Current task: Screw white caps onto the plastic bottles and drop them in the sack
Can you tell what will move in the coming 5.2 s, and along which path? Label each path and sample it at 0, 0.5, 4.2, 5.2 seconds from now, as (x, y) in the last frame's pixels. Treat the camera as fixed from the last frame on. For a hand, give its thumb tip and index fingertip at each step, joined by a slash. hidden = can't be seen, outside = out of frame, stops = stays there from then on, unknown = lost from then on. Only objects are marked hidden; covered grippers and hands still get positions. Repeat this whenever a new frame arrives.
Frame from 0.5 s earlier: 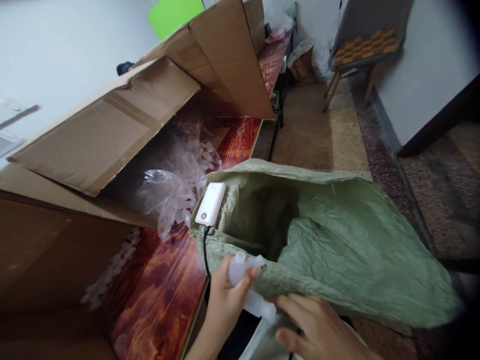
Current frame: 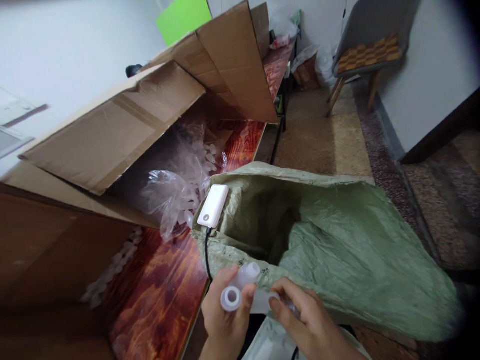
small translucent plastic bottle: (263, 301) (283, 205) hidden hidden
small translucent plastic bottle: (247, 276) (183, 268) hidden hidden
small translucent plastic bottle: (231, 297) (166, 290) (178, 319) (236, 315)
left hand: (247, 286)/(238, 273) (182, 268)/(176, 268) (194, 299)/(185, 301) (251, 325)/(245, 300)
right hand: (268, 297)/(272, 311) (296, 227)/(304, 225) unknown

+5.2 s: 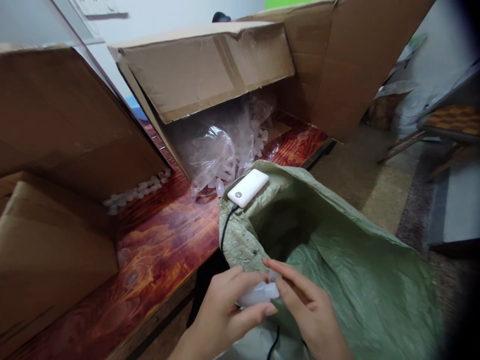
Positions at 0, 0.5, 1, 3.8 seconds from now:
small translucent plastic bottle: (257, 293) (259, 293) (261, 306) hidden
left hand: (274, 310)/(269, 285) (275, 303)/(268, 296) (264, 288)/(247, 320) (193, 188)/(198, 187)
right hand: (278, 279)/(267, 263) (285, 303)/(276, 290) (277, 305)/(274, 310) (250, 238)/(248, 225)

